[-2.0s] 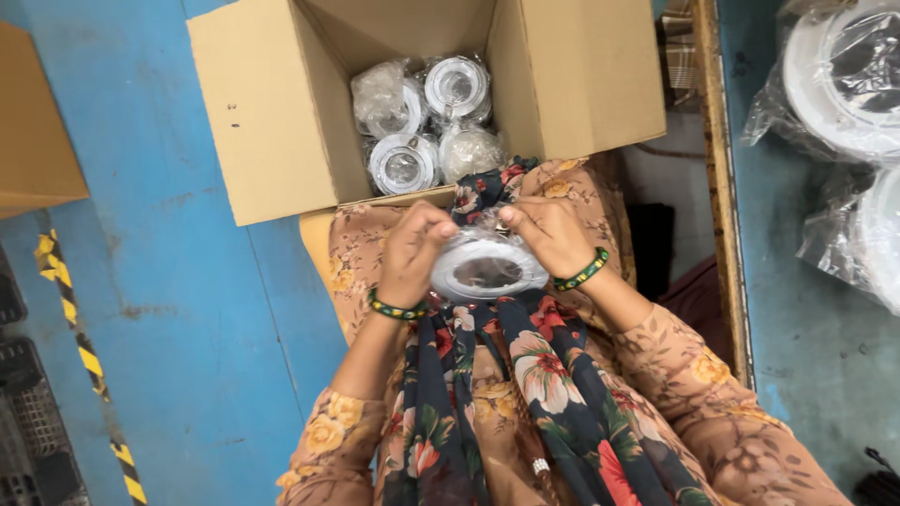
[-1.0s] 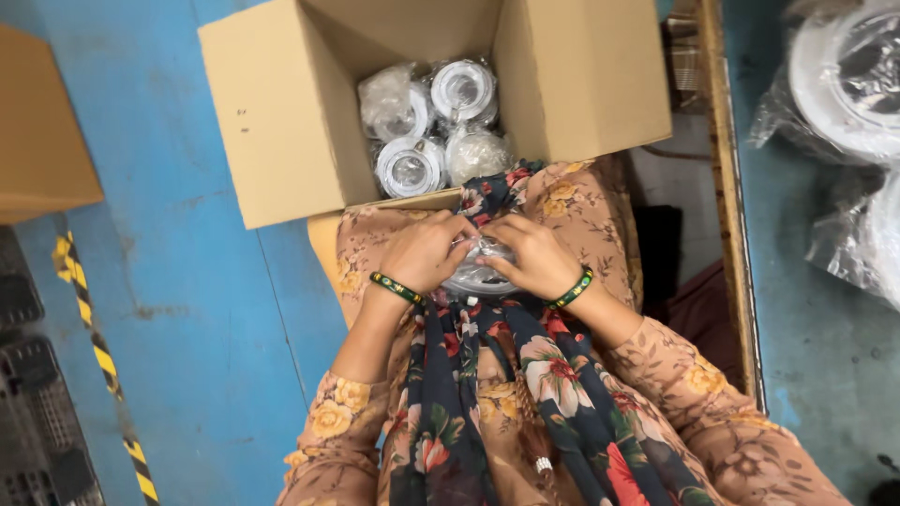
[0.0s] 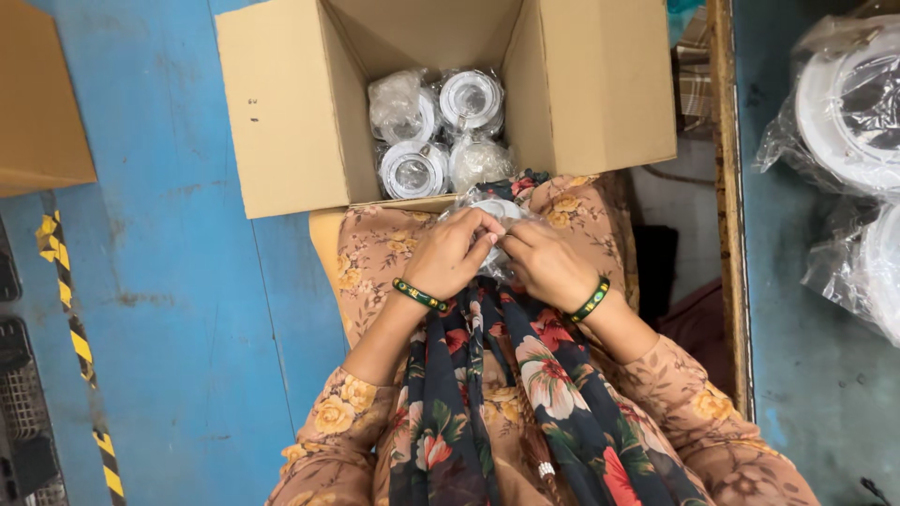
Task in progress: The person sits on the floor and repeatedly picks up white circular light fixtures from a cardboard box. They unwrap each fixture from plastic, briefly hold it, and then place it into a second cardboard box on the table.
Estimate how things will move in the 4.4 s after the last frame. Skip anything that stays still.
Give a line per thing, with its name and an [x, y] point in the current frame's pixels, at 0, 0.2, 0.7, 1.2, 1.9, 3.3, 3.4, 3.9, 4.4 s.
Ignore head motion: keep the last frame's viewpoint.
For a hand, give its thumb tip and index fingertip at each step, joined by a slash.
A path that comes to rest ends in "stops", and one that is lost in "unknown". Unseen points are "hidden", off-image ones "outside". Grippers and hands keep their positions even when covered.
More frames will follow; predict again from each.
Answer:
white ring light fixture: [492, 232] [482, 229] [491, 240] [515, 209] [549, 194] [518, 206] [519, 205] [516, 204] [510, 213]
clear plastic bag: [489, 228] [480, 222] [491, 228] [515, 181] [285, 127] [515, 173] [516, 172] [518, 174] [511, 183]
left hand: [491, 235]/[491, 230] [490, 241]/[494, 234] [497, 239]/[500, 227] [453, 199]/[431, 163] [263, 182]/[221, 173] [467, 205]/[454, 162] [468, 204]/[455, 163] [467, 199]/[454, 165] [464, 202]/[457, 174]
right hand: [515, 264]/[498, 237] [505, 272]/[493, 241] [509, 251]/[508, 237] [581, 203]/[556, 201] [617, 191]/[586, 188] [596, 196]/[547, 205] [600, 196]/[547, 206] [587, 207]/[544, 211] [551, 232]/[535, 222]

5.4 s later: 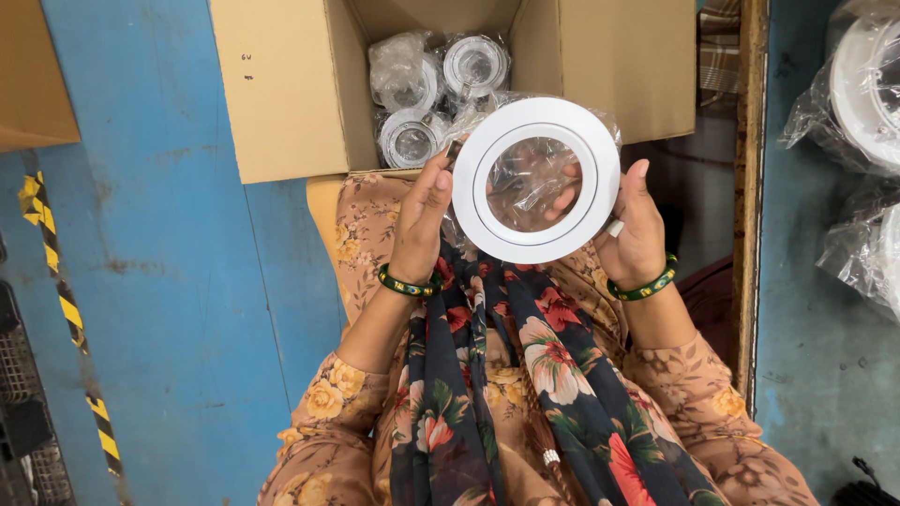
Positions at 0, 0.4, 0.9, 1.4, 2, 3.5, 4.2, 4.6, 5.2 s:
white ring light fixture: [536, 180] [537, 180] [531, 199] [536, 219] [523, 220] [532, 202] [536, 209] [516, 190] [512, 181]
clear plastic bag: [526, 166] [529, 163] [517, 210] [523, 217] [504, 192] [522, 208] [521, 216] [501, 200] [497, 197]
left hand: [443, 176]/[462, 146] [450, 184]/[462, 140] [457, 182]/[469, 170] [482, 197]/[488, 188] [478, 219]/[475, 202] [468, 184]/[474, 159] [474, 189]/[472, 180] [439, 178]/[461, 168] [414, 177]/[445, 155]
right hand: [649, 162]/[570, 170] [652, 164]/[569, 170] [624, 174]/[567, 178] [570, 137]/[569, 118] [545, 110]/[526, 109] [601, 183]/[570, 217] [617, 166]/[576, 197] [610, 175]/[568, 158] [567, 210]/[545, 187]

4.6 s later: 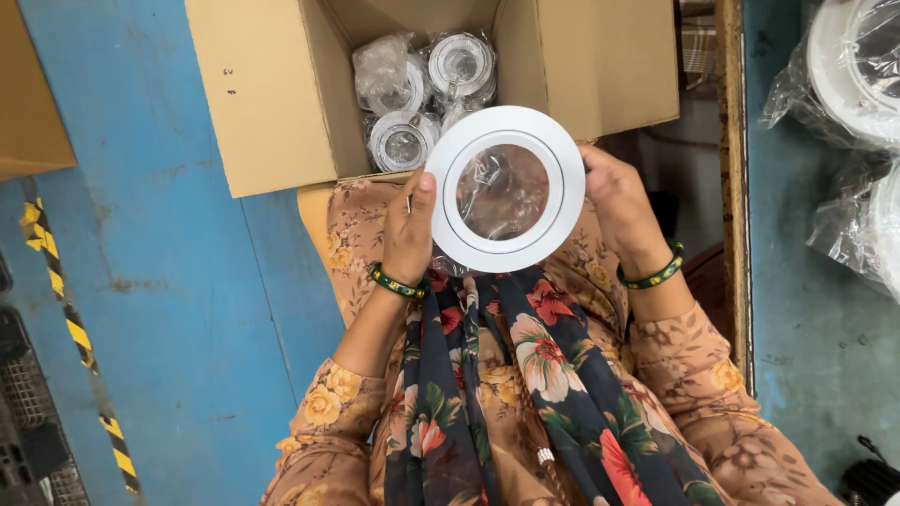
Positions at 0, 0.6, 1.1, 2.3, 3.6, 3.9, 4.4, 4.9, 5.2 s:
white ring light fixture: [503, 188] [498, 180] [505, 180] [513, 194] hidden outside outside outside outside
clear plastic bag: [489, 200] [490, 194] [497, 186] [502, 205] outside outside outside outside outside
left hand: [426, 180]/[449, 169] [400, 180]/[431, 157] [418, 194]/[437, 167] [403, 184]/[442, 165] unknown
right hand: [596, 169]/[555, 154] [554, 206]/[533, 183] [549, 227]/[545, 182] [632, 185]/[570, 170] unknown

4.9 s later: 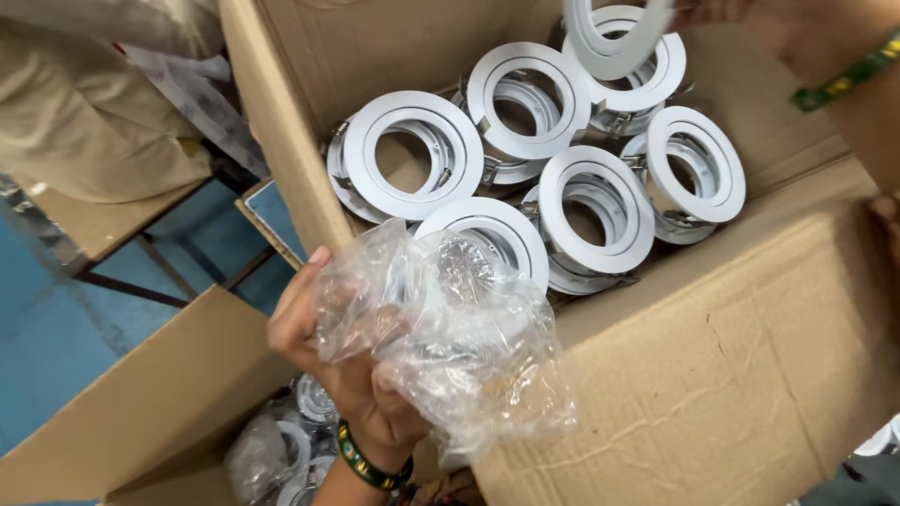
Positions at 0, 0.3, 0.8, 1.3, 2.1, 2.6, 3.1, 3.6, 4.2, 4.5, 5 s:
white ring light fixture: [619, 17] [425, 115] [417, 166] [412, 201] hidden hidden hidden hidden hidden hidden hidden
clear plastic bag: [443, 337] [418, 354] [405, 354] [390, 345] [402, 199] [267, 471] [350, 484] [350, 484] [350, 484] [345, 480] [336, 482]
white ring light fixture: outside outside outside outside outside outside outside outside outside [322, 490] [314, 492]
clear plastic bag: outside outside outside outside outside outside outside outside outside [322, 490] [314, 492]
left hand: [382, 376]/[397, 308] [370, 409]/[367, 326] [374, 416]/[368, 338] [372, 428]/[364, 342] [379, 345]/[368, 300] outside outside outside [375, 475]/[375, 466] [377, 451]/[372, 443] [359, 438]/[353, 431]
right hand: [644, 5]/outside [473, 188]/[436, 132] [452, 226]/[425, 195] [426, 249]/[411, 237] outside/[461, 475] outside outside outside/[413, 505] outside/[410, 499] outside outside

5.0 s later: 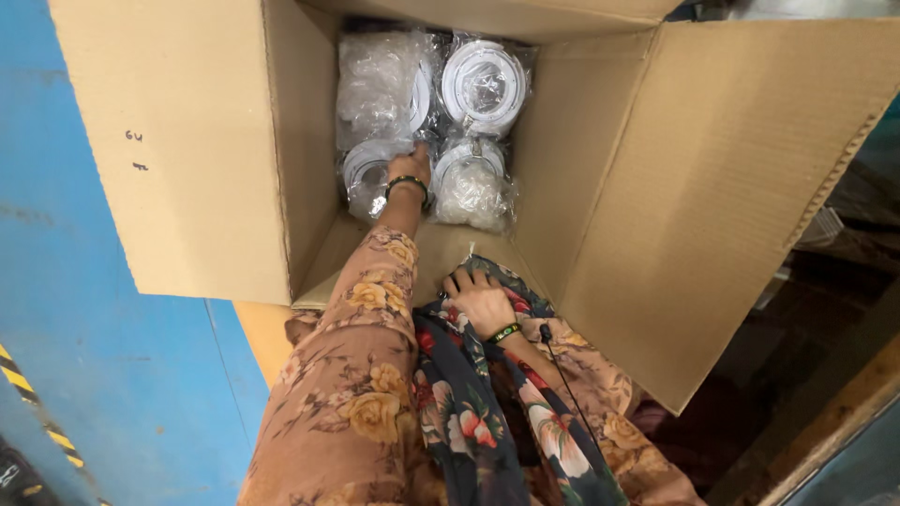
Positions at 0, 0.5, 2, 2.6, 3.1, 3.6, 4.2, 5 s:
clear plastic bag: [382, 177] [386, 177] [436, 362] outside outside [439, 471] outside outside
white ring light fixture: [382, 176] [389, 168] [422, 327] [485, 462] [601, 471] outside outside outside
clear plastic bag: [382, 176] [389, 171] [424, 330] [485, 462] [601, 471] outside outside outside
left hand: [422, 156]/[419, 141] [418, 162]/[421, 146] [393, 297]/[396, 282] [428, 460]/[452, 436] outside/[494, 483] [390, 399]/[402, 371] [499, 475]/[501, 418] outside/[495, 467]
right hand: [447, 304]/[453, 286] [446, 298]/[453, 278] [480, 355]/[514, 323] [523, 331]/[540, 313] [662, 412]/[637, 370] [663, 441]/[630, 392] [570, 417]/[542, 378] [567, 488]/[573, 444]

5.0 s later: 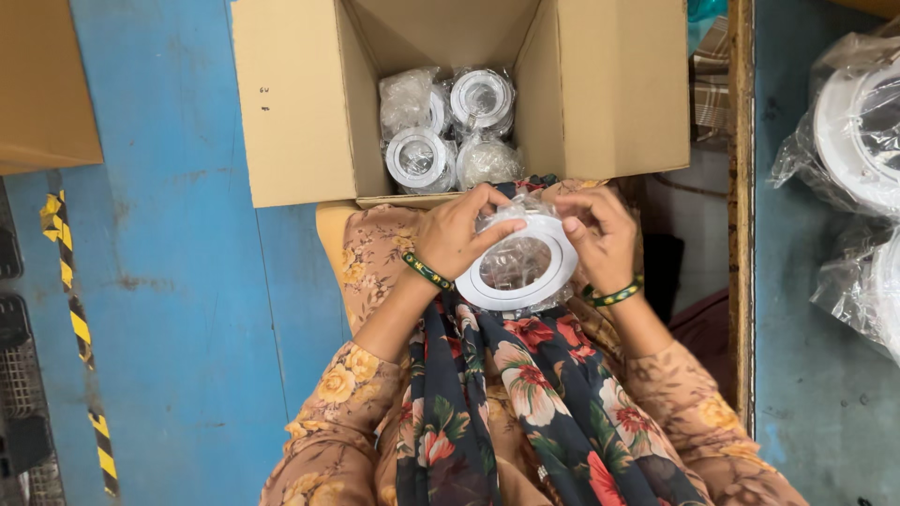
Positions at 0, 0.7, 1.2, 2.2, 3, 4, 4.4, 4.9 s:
clear plastic bag: [513, 211] [517, 216] [484, 165] hidden hidden hidden hidden hidden
white ring light fixture: [515, 260] [517, 268] [518, 276] [532, 274] [534, 268] [495, 223] [494, 234] [500, 249]
clear plastic bag: [515, 260] [518, 261] [521, 270] [524, 246] [511, 219] [479, 202] [477, 223] [491, 247]
left hand: [520, 227]/[499, 206] [526, 253]/[505, 188] [465, 194]/[484, 191] [456, 218]/[448, 210] [533, 266]/[545, 253] [493, 259]/[514, 252] [484, 263]/[477, 251] [487, 255]/[469, 221]
right hand: [564, 221]/[564, 204] [531, 246]/[542, 223] [539, 239]/[549, 230] [568, 201]/[569, 217] [549, 201]/[562, 215] [531, 263]/[515, 243] [544, 258]/[537, 263] [544, 260]/[545, 267]

